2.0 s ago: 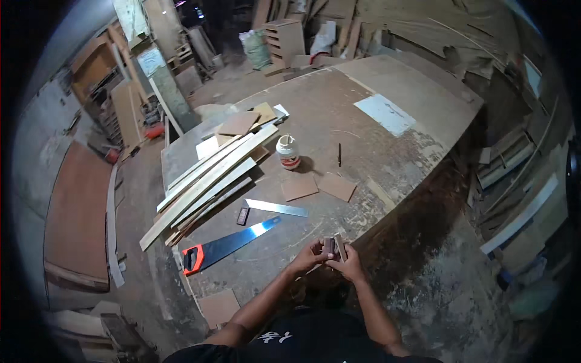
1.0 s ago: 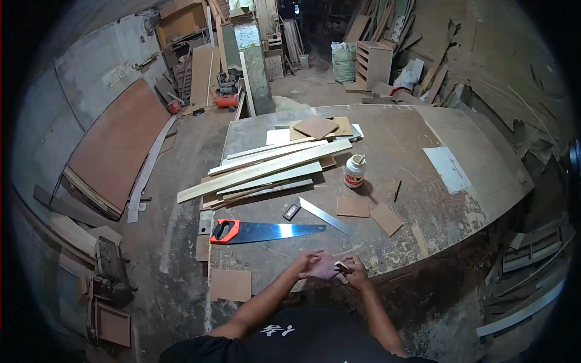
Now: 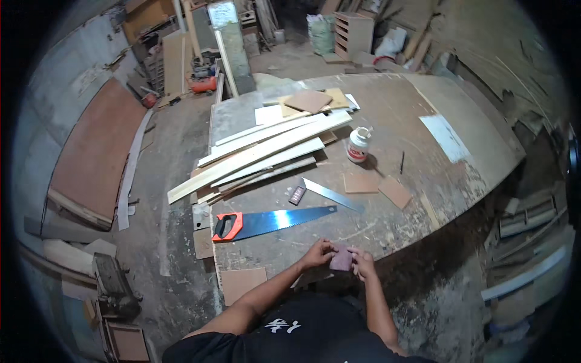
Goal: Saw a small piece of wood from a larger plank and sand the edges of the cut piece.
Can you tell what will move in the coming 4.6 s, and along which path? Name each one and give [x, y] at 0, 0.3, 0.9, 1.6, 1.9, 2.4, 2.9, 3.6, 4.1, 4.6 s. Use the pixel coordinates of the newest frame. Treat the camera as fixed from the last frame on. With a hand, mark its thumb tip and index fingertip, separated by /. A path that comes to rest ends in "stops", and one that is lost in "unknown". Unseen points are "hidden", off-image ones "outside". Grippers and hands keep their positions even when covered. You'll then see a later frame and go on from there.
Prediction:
purple sandpaper sheet: [340, 259] [342, 245] [341, 239] [344, 242] [346, 241] [343, 241] [346, 241] stops
small thin wood strip: [354, 263] [346, 237] [342, 249] [352, 241] [350, 242] [349, 239] [352, 243] [360, 231] [354, 241] [353, 244]
left hand: [334, 255]/[335, 251] [334, 244]/[335, 234] [335, 255]/[333, 244] [338, 253]/[338, 234] [340, 252]/[340, 236] [340, 249]/[342, 233] stops
right hand: [353, 255]/[348, 250] [349, 244]/[345, 236] [353, 245]/[348, 234] [354, 248]/[358, 240] [351, 250]/[355, 245] [345, 244]/[350, 246] [346, 251]/[350, 252] [352, 241]/[355, 245] [350, 245]/[353, 249] [348, 244]/[352, 249]

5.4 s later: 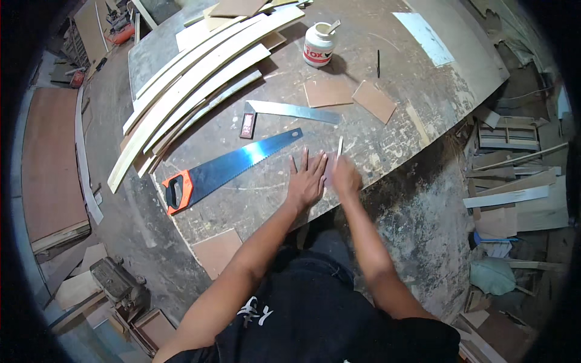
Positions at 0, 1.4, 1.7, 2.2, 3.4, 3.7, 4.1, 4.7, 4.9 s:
purple sandpaper sheet: [328, 169] [330, 171] [334, 169] [334, 171] [335, 170] [334, 171] [334, 189] stops
small thin wood strip: [340, 151] [338, 161] [332, 190] [339, 190] [341, 184] [339, 190] [349, 201] [339, 204] [341, 206]
left hand: [325, 178]/[327, 157] [326, 177]/[329, 157] [324, 178]/[327, 157] [327, 178]/[331, 158] [326, 180]/[326, 160] [325, 180]/[328, 161] [328, 201]/[327, 182] [323, 194]/[338, 176] [328, 194]/[344, 174]
right hand: [336, 160]/[340, 163] [332, 178]/[337, 180] [331, 189]/[335, 192] [341, 188]/[333, 190] [341, 193]/[346, 190] [345, 198]/[348, 198] [348, 209]/[354, 208] [343, 211]/[349, 211] [344, 211]/[352, 210]

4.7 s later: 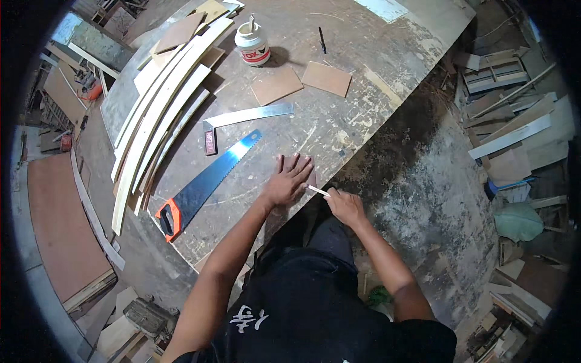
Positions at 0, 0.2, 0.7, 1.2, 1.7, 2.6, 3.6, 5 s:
small thin wood strip: [321, 191] [324, 193] [327, 178] [322, 183] [325, 181] [323, 190] [322, 189] [324, 180]
right hand: [327, 197]/[334, 196] [328, 197]/[336, 194] [333, 185]/[342, 185] [328, 191]/[335, 188] [330, 188]/[337, 184] [332, 189]/[339, 187] [331, 188]/[338, 185] [331, 185]/[337, 182]

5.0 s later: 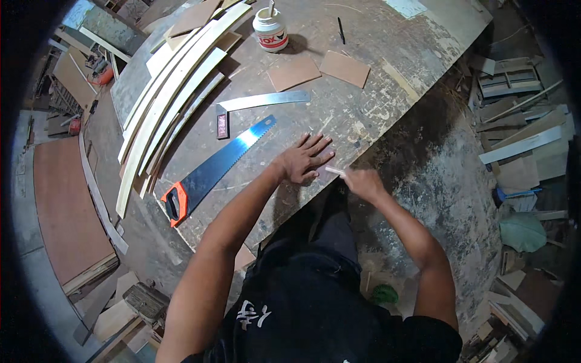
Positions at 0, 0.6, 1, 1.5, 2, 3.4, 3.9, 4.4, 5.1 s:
purple sandpaper sheet: [322, 166] [323, 166] [323, 166] [324, 164] [321, 168] [295, 177] [295, 173] [292, 167] [304, 161]
small thin wood strip: [337, 172] [333, 178] [335, 175] [346, 195] [346, 210] [351, 188] [348, 186] [351, 187] [327, 172]
right hand: [343, 177]/[350, 175] [341, 179]/[347, 175] [342, 181]/[349, 178] [346, 188]/[337, 182] [356, 183]/[342, 197] [355, 174]/[338, 165] [352, 169]/[332, 163] [351, 166]/[345, 173] [314, 157]/[313, 155]

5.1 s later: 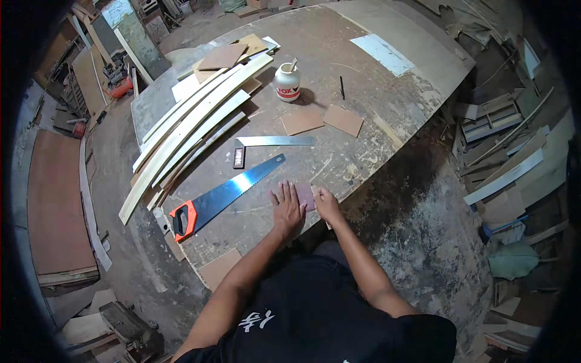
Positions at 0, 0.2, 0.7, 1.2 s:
small thin wood strip: [321, 208] [319, 201] [315, 192] [319, 206]
left hand: [302, 204]/[288, 185] [311, 201]/[296, 182] [310, 202]/[302, 181] [309, 199]/[309, 178]
right hand: [311, 194]/[310, 193] [308, 190]/[309, 188] [312, 188]/[322, 186] [316, 199]/[323, 201]

